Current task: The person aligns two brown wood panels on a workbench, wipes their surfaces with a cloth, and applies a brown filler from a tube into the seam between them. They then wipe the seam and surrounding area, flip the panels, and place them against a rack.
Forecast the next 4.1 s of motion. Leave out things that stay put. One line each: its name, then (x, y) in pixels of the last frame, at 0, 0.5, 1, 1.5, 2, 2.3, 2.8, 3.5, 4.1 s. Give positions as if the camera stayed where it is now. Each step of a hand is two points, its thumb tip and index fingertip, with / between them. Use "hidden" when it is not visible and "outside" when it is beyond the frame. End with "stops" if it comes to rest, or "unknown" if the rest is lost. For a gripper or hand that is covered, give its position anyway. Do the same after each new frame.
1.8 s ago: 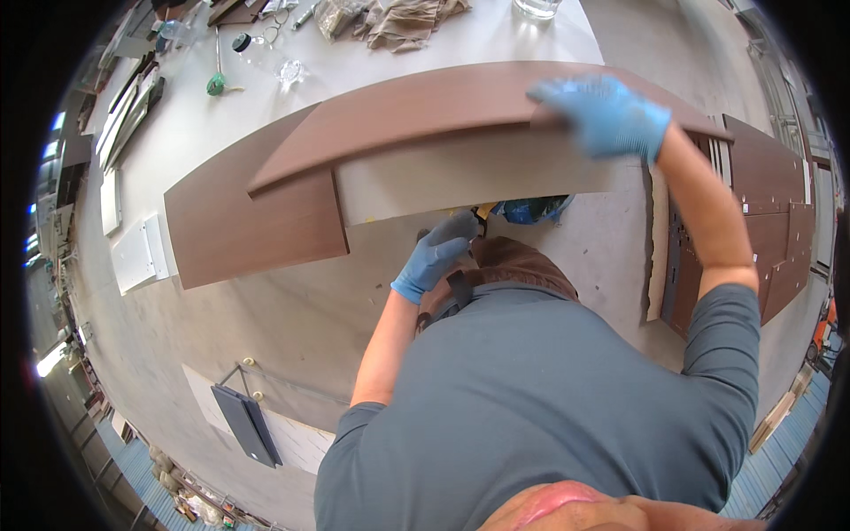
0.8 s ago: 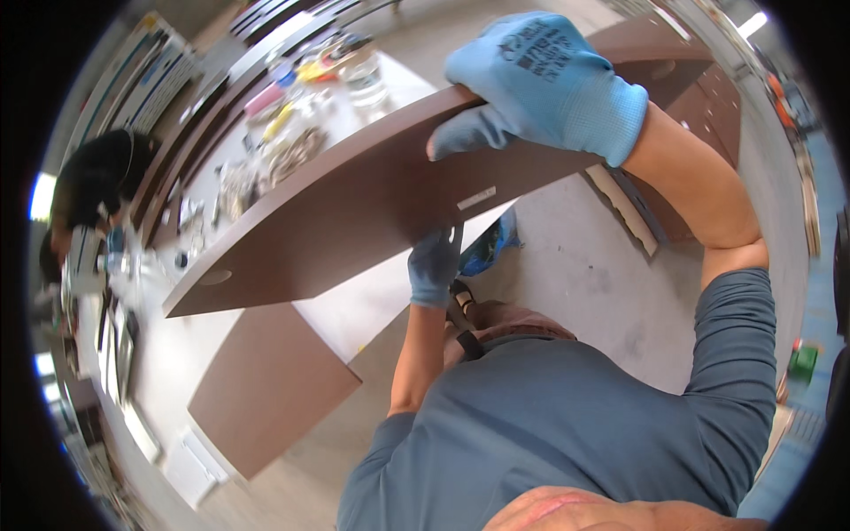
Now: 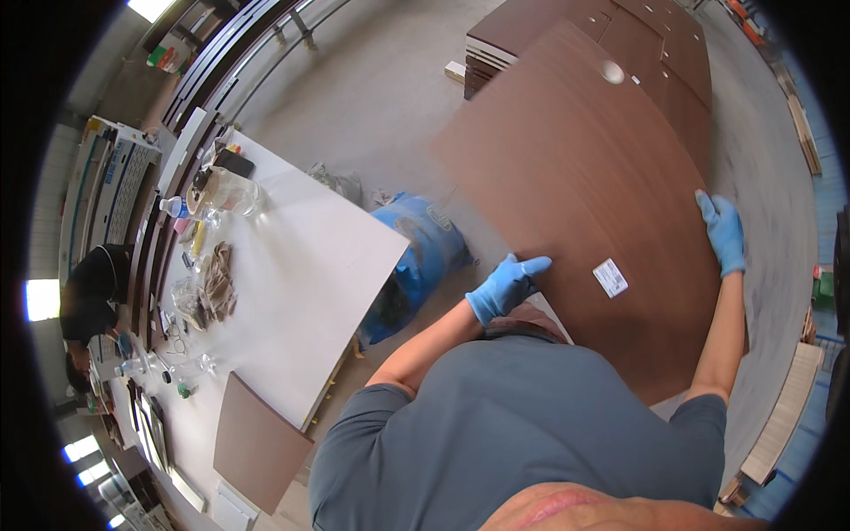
large brown wood panel: (604, 219) (618, 169) (534, 47) outside outside outside outside outside outside
left hand: (545, 259)/(553, 249) (575, 181)/(580, 185) (479, 54)/(485, 68) outside/(450, 2) outside outside outside outside outside
right hand: (697, 192)/(713, 216) (692, 158)/(704, 180) (583, 23)/(598, 38) outside outside outside outside outside outside

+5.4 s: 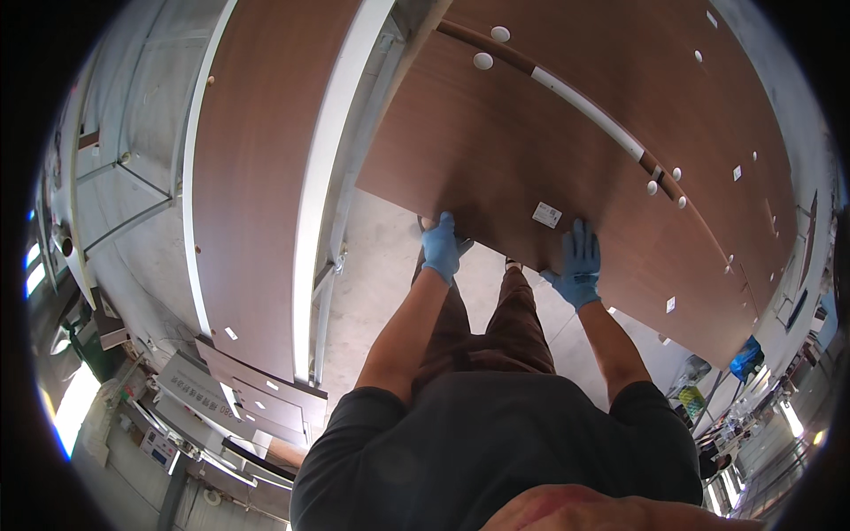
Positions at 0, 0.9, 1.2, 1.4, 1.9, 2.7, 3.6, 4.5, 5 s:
large brown wood panel: (555, 175) (535, 180) (519, 177) (519, 176) (509, 175) (499, 174) (527, 178) (556, 207) (569, 215)
left hand: (444, 212)/(453, 217) (415, 206)/(421, 213) (363, 182)/(361, 182) (371, 187)/(360, 183) (377, 200)/(355, 189) (362, 196)/(358, 185) (349, 199)/(349, 187) (555, 297)/(588, 275) (546, 286)/(582, 270)
right hand: (545, 265)/(569, 231) (548, 271)/(557, 239) (548, 271)/(556, 241) (551, 275)/(561, 242) (550, 281)/(563, 245) (536, 278)/(552, 244) (530, 277)/(543, 249) (579, 299)/(568, 295) (575, 294)/(559, 293)

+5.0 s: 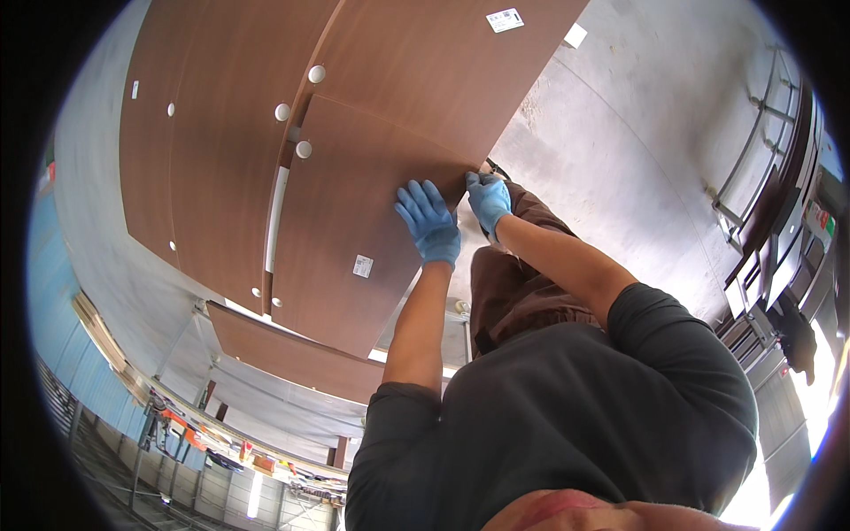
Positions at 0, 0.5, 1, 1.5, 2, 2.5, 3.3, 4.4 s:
large brown wood panel: (345, 239) (351, 239) (360, 239) (363, 238) (373, 240) (373, 237) (371, 231) (368, 232)
left hand: (454, 209)/(425, 181) (453, 209)/(426, 179) (467, 187)/(433, 158) (417, 183)/(402, 162) (461, 192)/(427, 160) (468, 181)/(439, 152) (456, 174)/(434, 153) (453, 173)/(435, 154)
right hand: (468, 171)/(472, 183) (468, 170)/(469, 177) (482, 192)/(478, 197) (484, 203)/(479, 212) (472, 196)/(468, 199) (476, 190)/(468, 193) (462, 164)/(465, 167) (461, 165)/(467, 169)

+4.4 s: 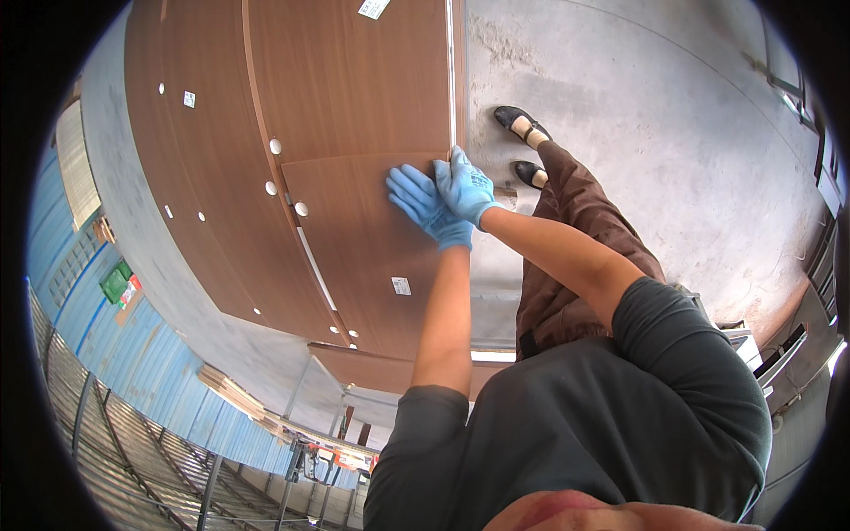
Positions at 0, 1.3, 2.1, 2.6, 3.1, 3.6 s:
left hand: (436, 172)/(404, 165) (457, 173)/(405, 163) (449, 177)/(404, 171) (448, 176)/(402, 175) (447, 183)/(400, 182) (455, 177)/(404, 189)
right hand: (436, 163)/(451, 160) (479, 170)/(496, 156) (603, 186)/(609, 186) (630, 172)/(632, 173) (672, 102)/(675, 106) (652, 68)/(659, 71)

